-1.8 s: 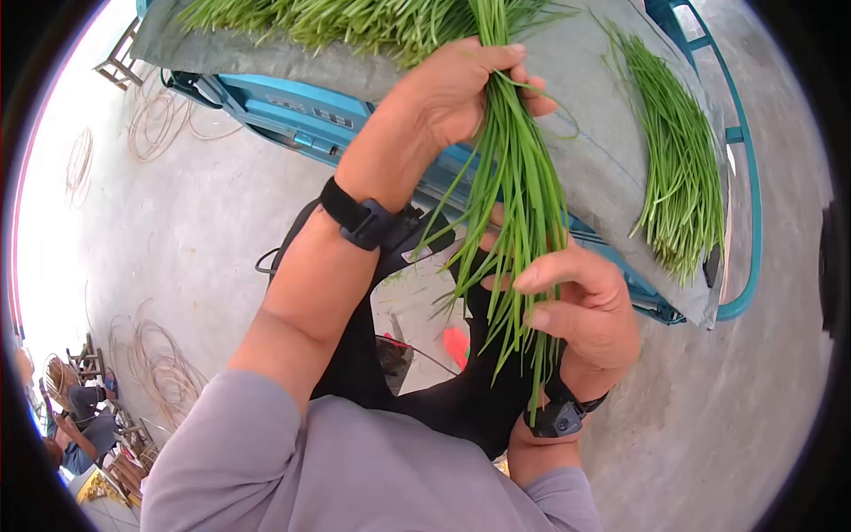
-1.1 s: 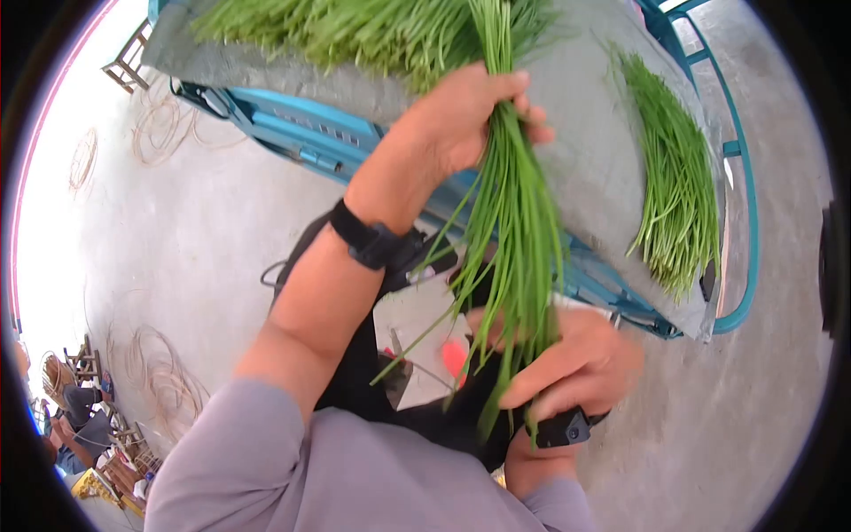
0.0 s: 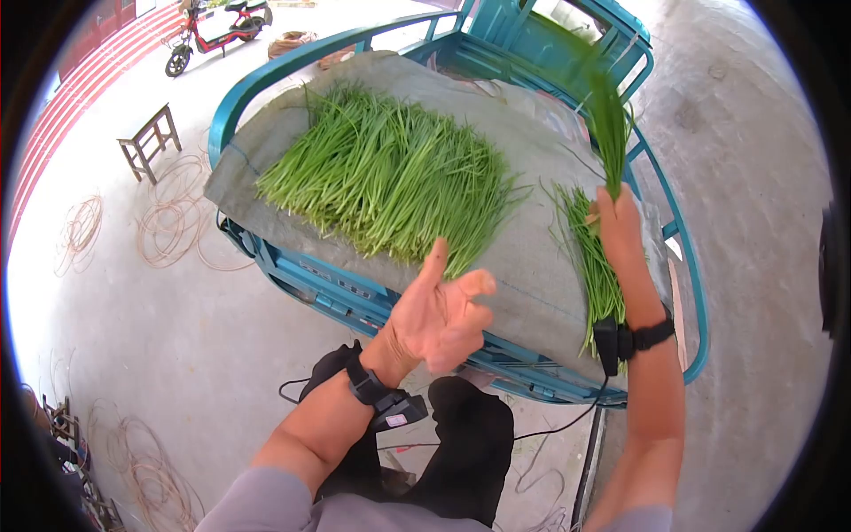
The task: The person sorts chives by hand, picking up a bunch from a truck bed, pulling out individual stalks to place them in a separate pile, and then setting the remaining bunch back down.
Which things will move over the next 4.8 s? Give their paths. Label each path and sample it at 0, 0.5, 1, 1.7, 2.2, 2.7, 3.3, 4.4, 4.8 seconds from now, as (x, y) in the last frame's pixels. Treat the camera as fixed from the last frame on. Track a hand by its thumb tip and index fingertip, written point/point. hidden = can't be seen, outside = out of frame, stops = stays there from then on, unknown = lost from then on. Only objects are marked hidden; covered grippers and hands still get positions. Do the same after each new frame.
thick handful of green chives: (608, 133) (499, 194) (472, 219) (472, 219) (472, 219) hidden hidden hidden hidden
small pile of green chives: (592, 266) (592, 266) (592, 266) (592, 266) (592, 266) (592, 266) (617, 287) (597, 266) (548, 237)
left hand: (440, 243)/(494, 290) (531, 407)/(526, 420) (529, 339)/(529, 351) (462, 276)/(484, 285) (468, 276)/(483, 284) (506, 320)/(512, 333) (618, 306)/(596, 303) (608, 272)/(608, 272) (555, 241)/(557, 246)
right hand: (597, 193)/(599, 199) (486, 210)/(480, 221) (468, 218)/(483, 232) (474, 219)/(470, 216) (486, 166)/(476, 164) (582, 242)/(589, 230) (657, 310)/(638, 331) (614, 277)/(601, 276) (563, 242)/(557, 251)

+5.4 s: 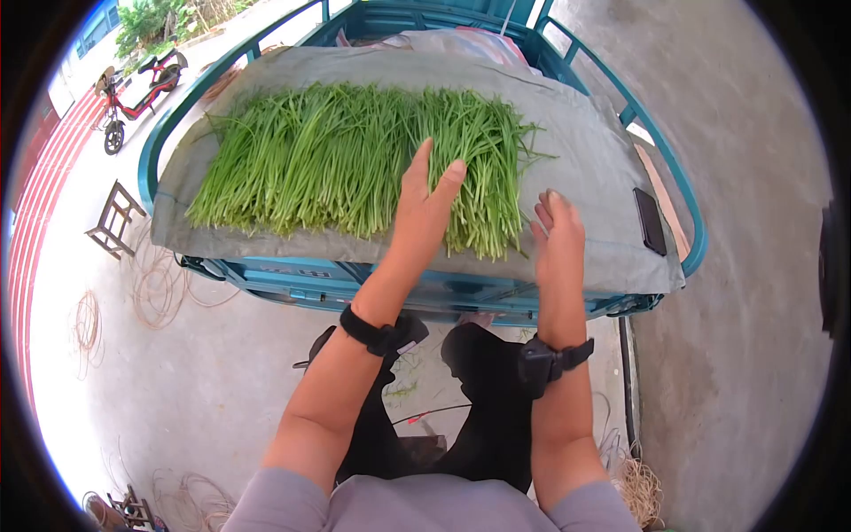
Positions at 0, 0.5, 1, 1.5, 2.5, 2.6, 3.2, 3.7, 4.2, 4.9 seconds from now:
thin bunch of green chives: hidden hidden hidden (553, 216) (448, 297) (420, 294) (269, 326) (340, 284) (442, 281) (453, 279)
left hand: (455, 169)/(427, 149) (452, 211)/(444, 173) (463, 202)/(443, 171) (478, 239)/(474, 197) (393, 217)/(414, 211) (306, 203)/(334, 187) (120, 296)/(117, 235) (266, 223)/(293, 173) (495, 271)/(505, 242) (502, 266)/(512, 244)
right hand: (557, 195)/(550, 194) (553, 237)/(562, 230) (546, 234)/(551, 229) (580, 242)/(584, 240) (447, 309)/(457, 305) (456, 308)/(458, 308) (551, 257)/(556, 252) (540, 251)/(538, 246) (536, 268)/(544, 259) (486, 263)/(525, 228)

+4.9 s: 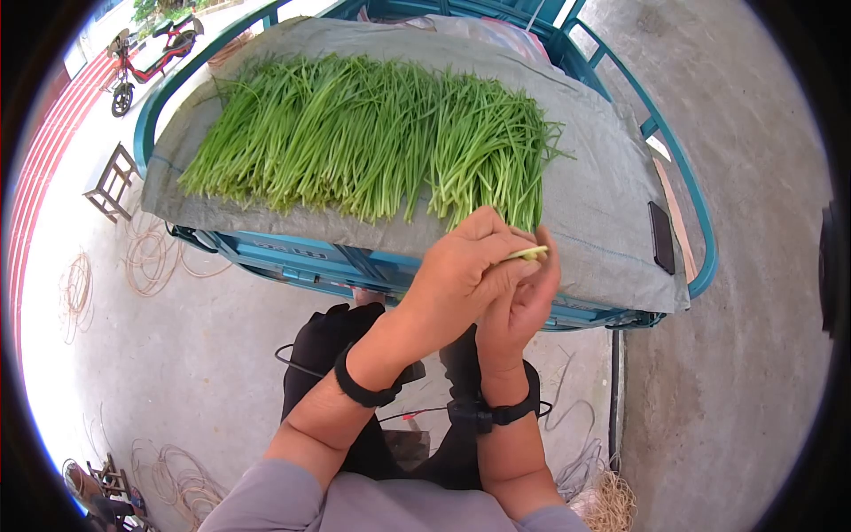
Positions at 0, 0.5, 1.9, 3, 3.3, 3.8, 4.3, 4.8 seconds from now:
thin bunch of green chives: (465, 279) (468, 270) (469, 517) (497, 302) (484, 290) (376, 287) (343, 277) (351, 286)
left hand: (523, 272)/(536, 249) (514, 258)/(524, 254) (397, 492)/(448, 481) (529, 301)/(538, 289) (514, 289)/(518, 283) (250, 211)/(296, 216) (198, 210)/(211, 214) (208, 211)/(210, 220)
right hand: (503, 266)/(549, 231) (493, 255)/(498, 235) (556, 263)/(558, 264) (523, 290)/(539, 260) (503, 288)/(501, 269) (498, 302)/(508, 305) (577, 282)/(556, 304) (627, 285)/(605, 303)

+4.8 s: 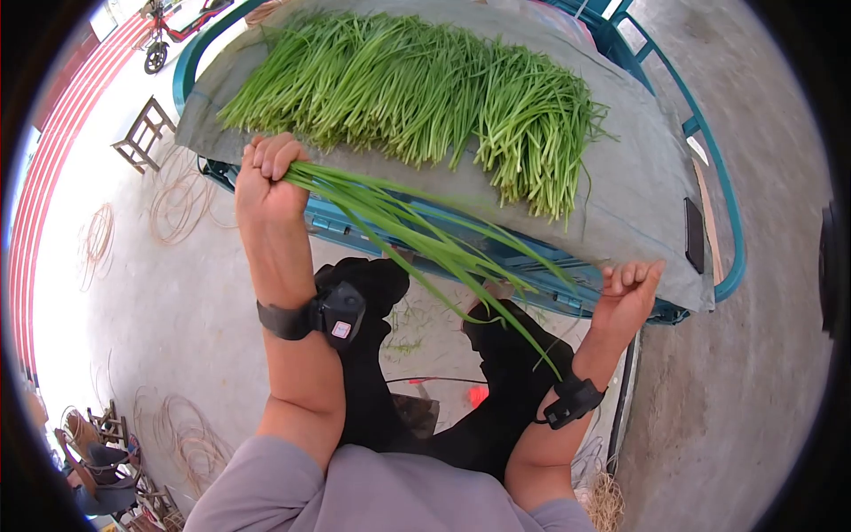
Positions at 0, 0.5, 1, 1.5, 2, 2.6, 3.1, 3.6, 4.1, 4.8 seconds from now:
thin bunch of green chives: (392, 219) (394, 219) (397, 222) (357, 208) (393, 199) (481, 260) (443, 206) (369, 205) (368, 216) (447, 259)
left hand: (248, 139)/(249, 145) (260, 133)/(259, 152) (261, 133)/(261, 145) (278, 104)/(303, 111) (453, 146)/(463, 149) (555, 266)/(576, 235) (414, 107)/(449, 119) (253, 117)/(254, 115) (270, 114)/(283, 107) (441, 144)/(474, 148)
right hand: (663, 265)/(640, 280) (625, 282)/(611, 267) (583, 287)/(590, 268) (564, 222)/(581, 203) (576, 213)/(585, 199) (559, 258)/(573, 242) (518, 240)/(507, 245) (580, 237)/(562, 258) (663, 297)/(610, 230) (452, 224)/(432, 238)

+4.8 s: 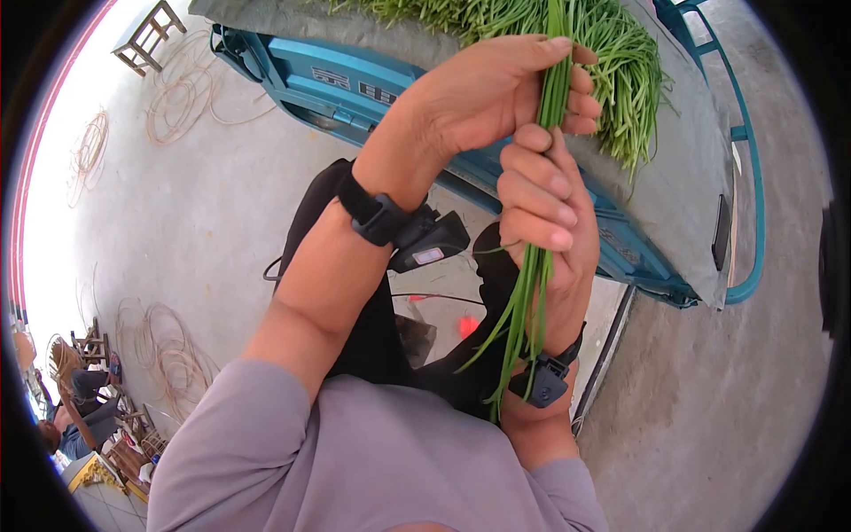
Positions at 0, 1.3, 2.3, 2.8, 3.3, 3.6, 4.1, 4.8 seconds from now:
thin bunch of green chives: (545, 173) (493, 195) (423, 87) (377, 53) (497, 44) (541, 75) (580, 126) (454, 7)
left hand: (574, 43)/(597, 64) outside outside outside outside/(554, 23) (607, 78)/(607, 62) (621, 144)/(623, 129) outside
right hand: (556, 134)/(543, 142) (516, 208)/(484, 191) (626, 308)/(591, 323) (638, 173)/(662, 151) (607, 85)/(616, 67) (636, 121)/(658, 107) (687, 136)/(711, 135) (597, 103)/(553, 133)

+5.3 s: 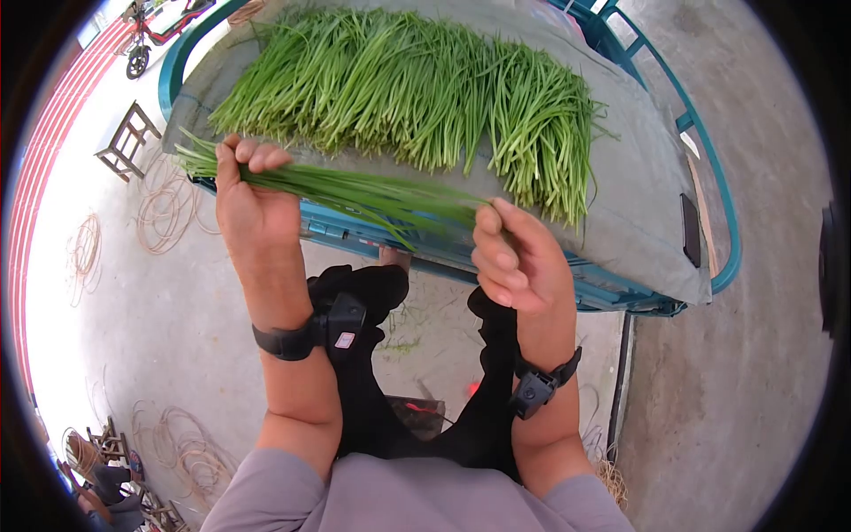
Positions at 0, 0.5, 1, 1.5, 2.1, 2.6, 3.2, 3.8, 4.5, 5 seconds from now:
thin bunch of green chives: (326, 186) (321, 205) (386, 172) (448, 188) (472, 211) (434, 182) (303, 185) (347, 199) (323, 210) (300, 225)
left hand: (220, 145)/(236, 136) (233, 137)/(251, 133) (407, 125)/(426, 131) (484, 169)/(499, 167) (509, 209)/(526, 210) (449, 151)/(478, 164) (217, 143)/(236, 123) (201, 165)/(208, 150) (212, 156)/(220, 143) (197, 156)/(206, 143)
right hand: (510, 198)/(495, 222) (632, 200)/(614, 193) (516, 165)/(509, 142) (516, 198)/(522, 177) (565, 178)/(565, 161) (482, 204)/(510, 137) (501, 209)/(484, 245) (549, 203)/(534, 232) (615, 221)/(578, 236) (578, 191)/(577, 179)

